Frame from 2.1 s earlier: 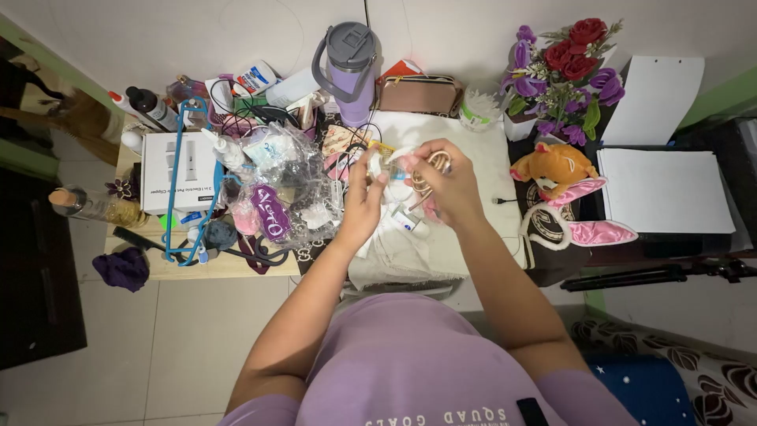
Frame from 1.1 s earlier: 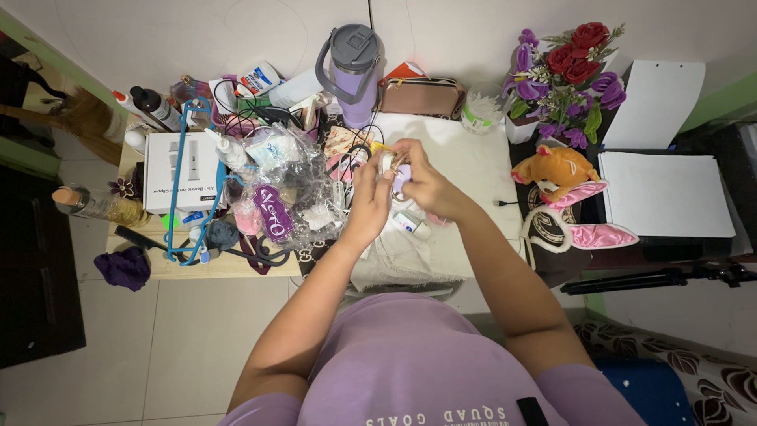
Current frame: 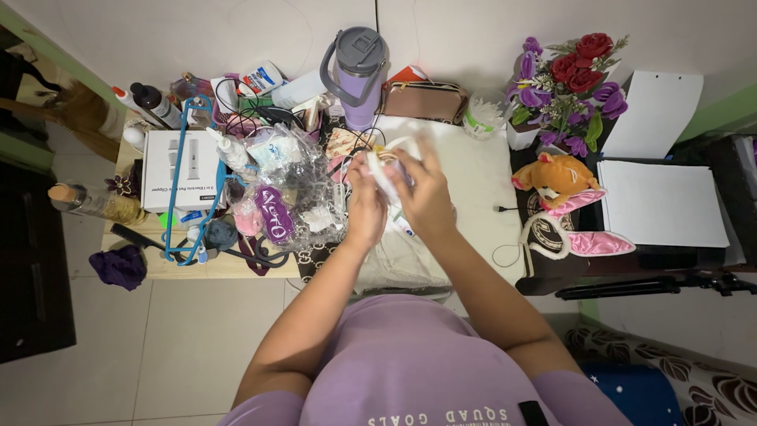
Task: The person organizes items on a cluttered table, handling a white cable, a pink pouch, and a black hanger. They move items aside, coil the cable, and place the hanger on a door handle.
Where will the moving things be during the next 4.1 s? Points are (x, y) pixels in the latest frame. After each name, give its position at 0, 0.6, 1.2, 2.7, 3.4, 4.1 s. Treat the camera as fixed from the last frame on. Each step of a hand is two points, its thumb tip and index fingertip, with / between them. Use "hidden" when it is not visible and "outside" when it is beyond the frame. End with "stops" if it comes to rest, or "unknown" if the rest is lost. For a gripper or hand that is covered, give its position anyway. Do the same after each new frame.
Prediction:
lavender charger with coiled beige cable: (388, 169) (391, 176) (378, 182) (383, 187) (371, 178) (377, 192)
left hand: (362, 171)/(368, 155) (361, 166)/(384, 153) (350, 161)/(380, 161) (392, 194)/(393, 172) (375, 184)/(372, 164) (388, 210)/(384, 173)
right hand: (389, 167)/(396, 148) (389, 191)/(383, 172) (378, 196)/(394, 166) (423, 202)/(408, 197) (387, 209)/(391, 205) (411, 212)/(412, 217)

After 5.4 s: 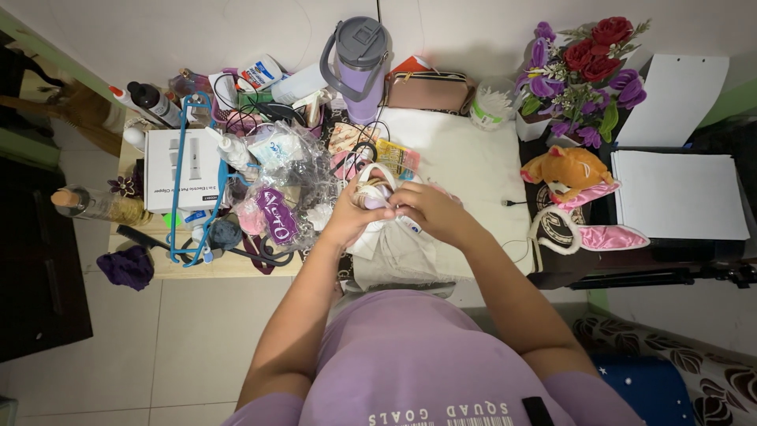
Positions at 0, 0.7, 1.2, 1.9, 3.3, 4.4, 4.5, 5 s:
lavender charger with coiled beige cable: (375, 189) (370, 193) (368, 192) (374, 202) (412, 215) (410, 212) (411, 213) (420, 215)
left hand: (391, 215)/(383, 176) (383, 212)/(377, 176) (379, 209)/(372, 178) (387, 225)/(383, 186) (423, 229)/(415, 202) (422, 223)/(416, 200) (422, 222)/(418, 201) (429, 224)/(424, 206)
right hand: (397, 214)/(393, 206) (390, 215)/(397, 208) (393, 212)/(389, 217) (401, 210)/(400, 217) (435, 213)/(440, 213) (438, 211)/(434, 199) (438, 210)/(435, 199) (449, 213)/(442, 201)

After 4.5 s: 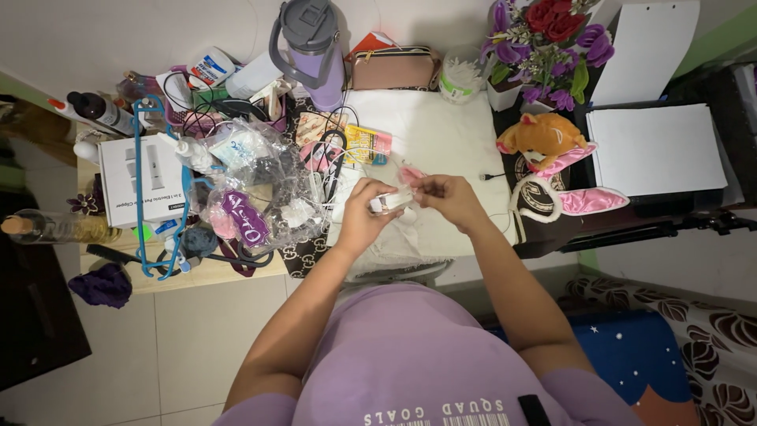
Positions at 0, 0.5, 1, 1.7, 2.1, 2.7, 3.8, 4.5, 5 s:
lavender charger with coiled beige cable: (390, 202) (400, 204) (427, 187) (465, 146) stops
white charger with long white cable: (325, 178) (325, 178) (325, 178) (325, 178) (339, 212) (359, 181) (388, 160) (408, 169) (433, 188)
left hand: (401, 212)/(394, 191) (408, 214)/(400, 196) (424, 201)/(413, 165) (392, 195)/(403, 179) (307, 202)/(297, 185) (323, 204)/(329, 174) (383, 163)/(379, 149) (387, 182)/(407, 163) (391, 173)/(387, 165)
right hand: (416, 198)/(412, 186) (427, 200)/(419, 189) (434, 198)/(434, 170) (415, 180)/(415, 158) (341, 205)/(331, 198) (384, 189)/(375, 172) (399, 156)/(395, 128) (421, 181)/(408, 151) (435, 178)/(429, 181)

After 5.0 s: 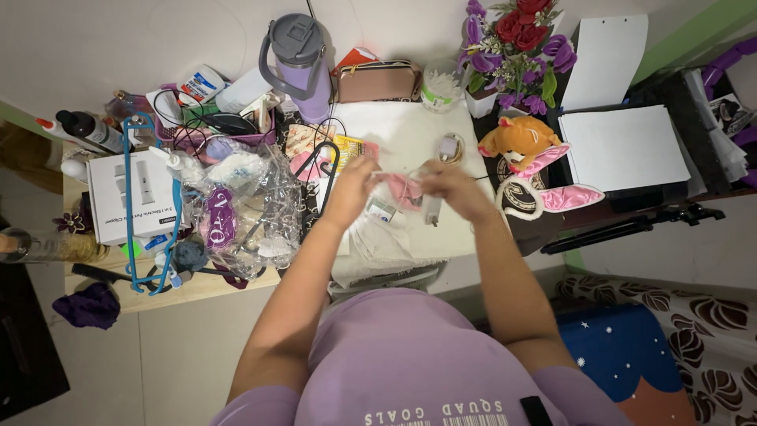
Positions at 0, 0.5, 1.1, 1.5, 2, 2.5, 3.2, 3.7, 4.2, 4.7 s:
white charger with long white cable: (423, 192) (489, 175) (457, 175) (402, 137) (397, 164) (409, 180) (508, 148) (421, 180) (455, 192) (451, 189)
left hand: (382, 179)/(377, 171) (324, 162)/(329, 157) (379, 167)/(378, 165) (400, 133)/(408, 131) (394, 152)/(375, 121) (389, 195)/(390, 186) (318, 196)/(309, 177) (393, 211)/(387, 152) (378, 186)/(348, 182) (422, 203)/(423, 206)
right hand: (424, 181)/(419, 184) (546, 155)/(549, 155) (490, 151)/(478, 152) (407, 154)/(402, 144) (401, 150)/(393, 148) (411, 162)/(403, 162) (555, 133)/(539, 133) (424, 166)/(418, 172) (460, 159)/(457, 181) (470, 150)/(449, 153)

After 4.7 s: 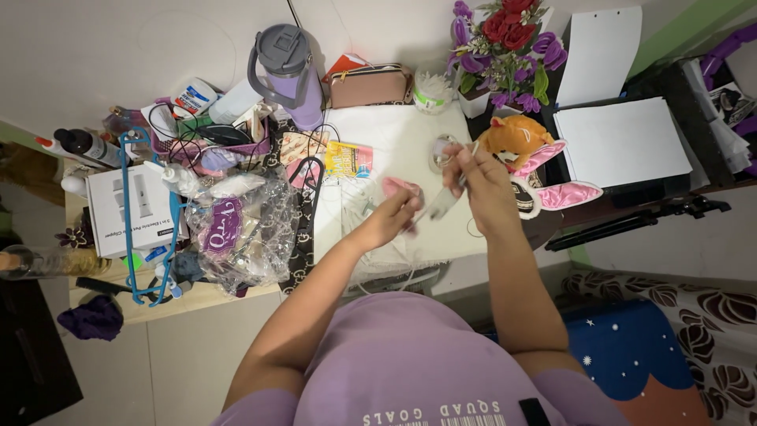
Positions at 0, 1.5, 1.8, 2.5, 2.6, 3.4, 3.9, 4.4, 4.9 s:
white charger with long white cable: (447, 192) (420, 201) (419, 218) (383, 208) (385, 212) (427, 229) (435, 242) (430, 237) (460, 194)
left hand: (419, 207)/(420, 210) (409, 196)/(404, 199) (406, 192)/(405, 187) (364, 152)/(373, 165) (384, 164)/(382, 177) (421, 237)/(413, 215) (368, 219)/(364, 196) (353, 194)/(341, 171) (411, 207)/(414, 182)
right hand: (463, 153)/(443, 157) (431, 180)/(417, 180) (413, 193)/(404, 207) (383, 210)/(373, 191) (390, 200)/(368, 195) (427, 218)/(431, 210) (436, 227)/(442, 223) (430, 220)/(434, 218) (457, 174)/(468, 171)

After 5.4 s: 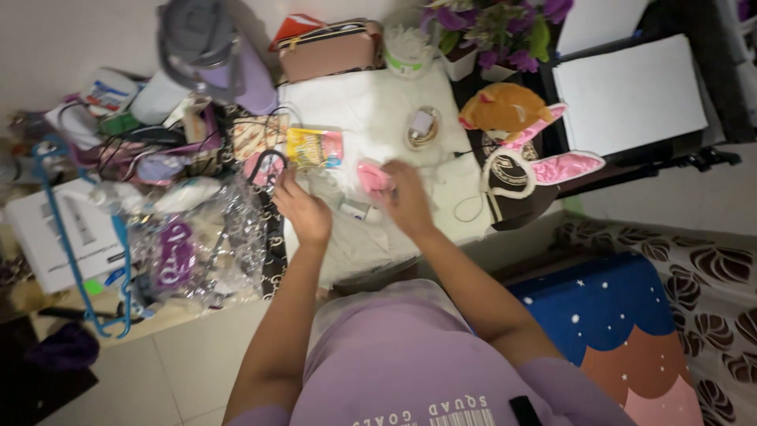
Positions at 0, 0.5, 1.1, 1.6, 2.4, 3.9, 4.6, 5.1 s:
short white cable: (325, 189) (327, 191) (331, 184) (297, 139) (331, 169) (320, 203) (316, 208) (310, 219)
left hand: (313, 198)/(292, 169) (316, 195)/(307, 189) (319, 195)/(319, 166) (146, 189)/(163, 196) (267, 179)/(281, 196) (321, 202)/(323, 195) (299, 191)/(309, 203) (282, 198)/(288, 218)
right hand: (386, 185)/(388, 165) (340, 190)/(339, 185) (341, 185)/(338, 191) (468, 102)/(453, 108) (413, 136)/(403, 154) (324, 227)/(328, 224) (340, 202)/(341, 204) (330, 231)/(316, 180)

